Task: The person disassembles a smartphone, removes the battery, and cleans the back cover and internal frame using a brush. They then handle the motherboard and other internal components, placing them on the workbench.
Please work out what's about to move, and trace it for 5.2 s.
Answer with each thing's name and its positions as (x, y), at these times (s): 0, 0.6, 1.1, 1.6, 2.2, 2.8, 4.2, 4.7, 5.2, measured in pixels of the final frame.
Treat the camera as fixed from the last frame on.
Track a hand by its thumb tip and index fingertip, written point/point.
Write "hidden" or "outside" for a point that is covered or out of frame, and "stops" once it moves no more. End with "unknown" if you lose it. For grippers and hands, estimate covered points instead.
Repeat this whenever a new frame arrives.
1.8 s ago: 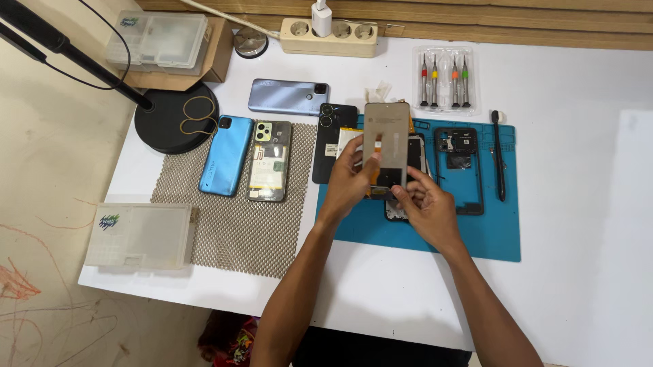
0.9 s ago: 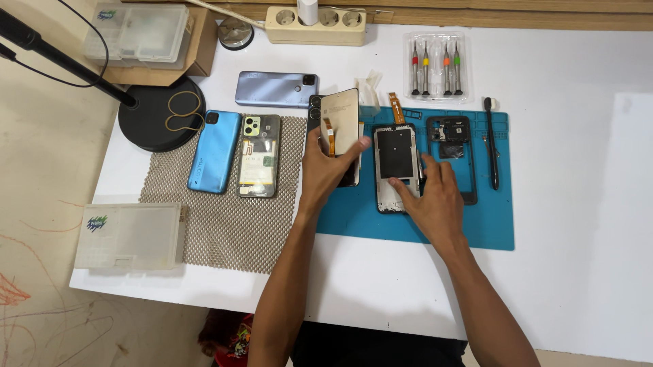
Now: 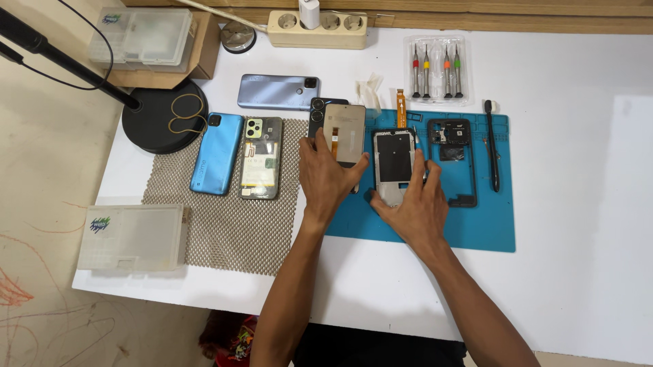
phone display panel with orange flex cable: (344, 140) (350, 146) (356, 138) (366, 132) (372, 87) stops
white and yellow phone battery: (350, 137) (350, 137) (350, 137) (350, 137) (341, 150) (338, 150) (337, 132) (356, 135) (365, 139)
left hand: (364, 157)/(319, 132) (372, 165)/(326, 138) (380, 155)/(330, 124) (377, 147)/(346, 115) (348, 141)/(336, 128) (340, 141)/(326, 130) (364, 152)/(346, 119) (362, 143)/(352, 121) (367, 146)/(360, 127)
right hand: (374, 199)/(421, 152) (376, 194)/(418, 154) (371, 203)/(410, 166) (379, 171)/(377, 160) (383, 112)/(382, 108) (383, 116)/(391, 120) (354, 132)/(349, 130) (380, 132)/(377, 130) (399, 136)/(398, 133)

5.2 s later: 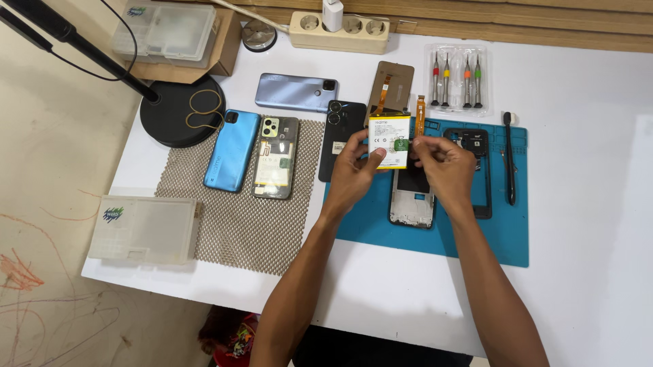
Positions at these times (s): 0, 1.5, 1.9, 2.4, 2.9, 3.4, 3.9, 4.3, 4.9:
white and yellow phone battery: (389, 142) (400, 146) (402, 145) (398, 141) (391, 152) (404, 150) (410, 149) (408, 161) (398, 158)
left hand: (384, 150)/(377, 131) (391, 155)/(386, 133) (394, 157)/(389, 133) (400, 163)/(390, 142) (395, 152)/(399, 143) (400, 157)/(401, 141) (395, 153)/(397, 137) (394, 156)/(397, 141) (385, 150)/(384, 133)
right hand: (416, 142)/(415, 139) (403, 156)/(404, 139) (401, 158)/(410, 150) (407, 154)/(411, 148) (405, 158)/(408, 154) (411, 155)/(411, 152) (400, 162)/(401, 158) (415, 155)/(410, 157) (442, 145)/(437, 146)

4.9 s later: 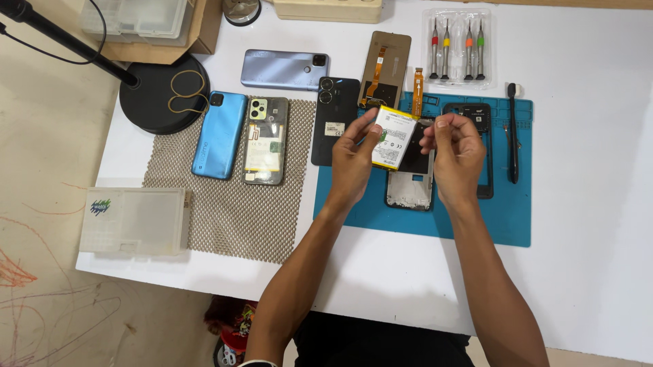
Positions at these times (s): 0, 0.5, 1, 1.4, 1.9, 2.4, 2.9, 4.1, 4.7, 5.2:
white and yellow phone battery: (392, 138) (383, 131) (376, 127) (370, 128) (372, 126) (382, 126) (400, 149) (404, 150) stops
left hand: (378, 129)/(378, 111) (372, 137)/(367, 105) (365, 127)/(359, 103) (361, 119)/(363, 107) (362, 118)/(365, 108) (368, 130)/(367, 113) (399, 152)/(403, 142) stops
right hand: (439, 121)/(433, 122) (422, 131)/(423, 126) (421, 130)/(417, 123) (406, 140)/(407, 127) (390, 154)/(390, 144) (414, 151)/(407, 135) (431, 142)/(432, 128) (442, 138)/(434, 128) (443, 138)/(439, 126) (448, 139)/(441, 130)

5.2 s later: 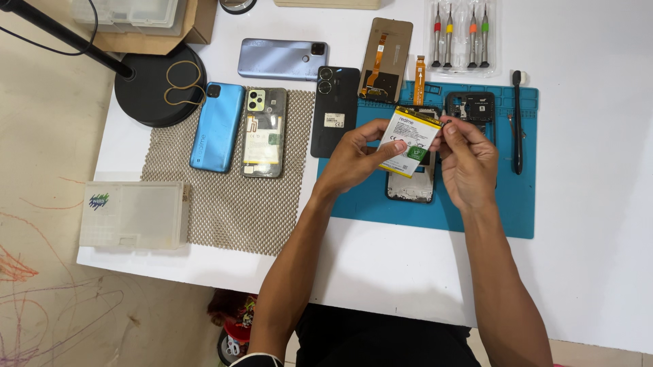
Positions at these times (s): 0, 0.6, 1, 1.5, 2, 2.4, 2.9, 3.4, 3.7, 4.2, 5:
white and yellow phone battery: (408, 144) (409, 145) (408, 145) (406, 142) (397, 129) (330, 98) (333, 107) (337, 110) (354, 101) (377, 105) (368, 106)
left hand: (402, 145)/(406, 131) (404, 147)/(408, 131) (405, 146)/(408, 131) (404, 144)/(407, 130) (380, 138)/(383, 116) (319, 106)/(313, 91) (322, 110)/(313, 95) (323, 109)/(315, 97) (340, 105)/(336, 93) (369, 120)/(365, 100) (354, 132)/(297, 101)
right hand: (450, 129)/(443, 120) (454, 128)/(447, 120) (452, 126)/(447, 117) (446, 128)/(446, 112) (406, 149)/(414, 123) (406, 149)/(410, 124) (417, 140)/(423, 116) (424, 138)/(432, 115) (427, 136)/(433, 115) (427, 139)/(431, 118) (425, 140)/(428, 120)

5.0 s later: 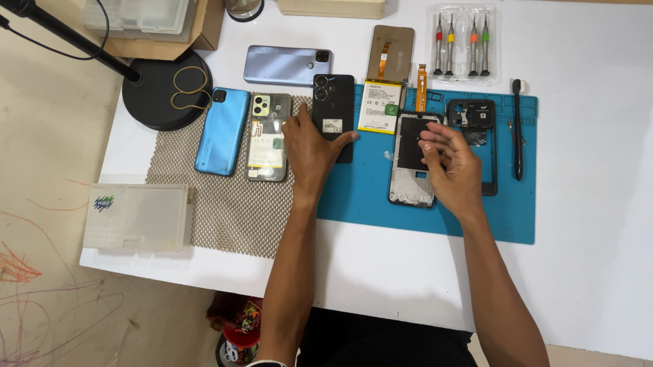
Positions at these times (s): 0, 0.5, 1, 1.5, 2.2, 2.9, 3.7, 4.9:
black phone back cover: (333, 118) (370, 108) (409, 119) (408, 120) (410, 116) (390, 114) (392, 116) (407, 130)
left hand: (356, 137)/(301, 106) (372, 118)/(374, 109) (392, 132)/(399, 129) (390, 134)/(382, 138) (393, 133)/(380, 117) (385, 127)/(400, 133) (390, 128)/(402, 136) (405, 134)/(409, 132)
right hand: (425, 145)/(428, 126) (412, 151)/(422, 125) (422, 148)/(425, 130) (419, 149)/(423, 137) (421, 148)/(425, 135) (414, 153)/(413, 142) (419, 152)/(413, 151) (520, 144)/(529, 134)

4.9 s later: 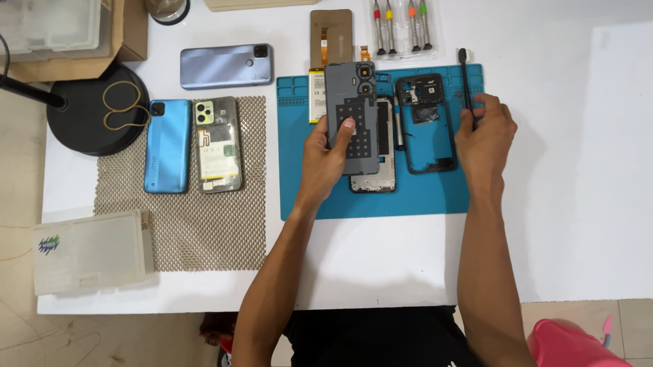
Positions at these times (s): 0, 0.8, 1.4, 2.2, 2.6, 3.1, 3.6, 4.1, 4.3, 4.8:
black phone back cover: (352, 118) (334, 113) (333, 113) (334, 117) (331, 114) (336, 118) (336, 120) (329, 116) (336, 121) (342, 124)
black cleaning brush: (467, 94) (375, 103) (368, 104) (382, 100) (374, 104) (379, 97) stops
left hand: (351, 122)/(357, 119) (331, 121)/(331, 106) (326, 120)/(327, 106) (326, 122)/(331, 112) (322, 120)/(325, 108) (327, 123)/(329, 110) (329, 125)/(332, 113) (322, 122)/(325, 111) (328, 125)/(331, 114) (337, 129)/(341, 117)
right hand: (467, 114)/(473, 102) (389, 122)/(386, 104) (398, 123)/(384, 104) (406, 118)/(399, 99) (402, 124)/(394, 106) (400, 121)/(396, 102) stops

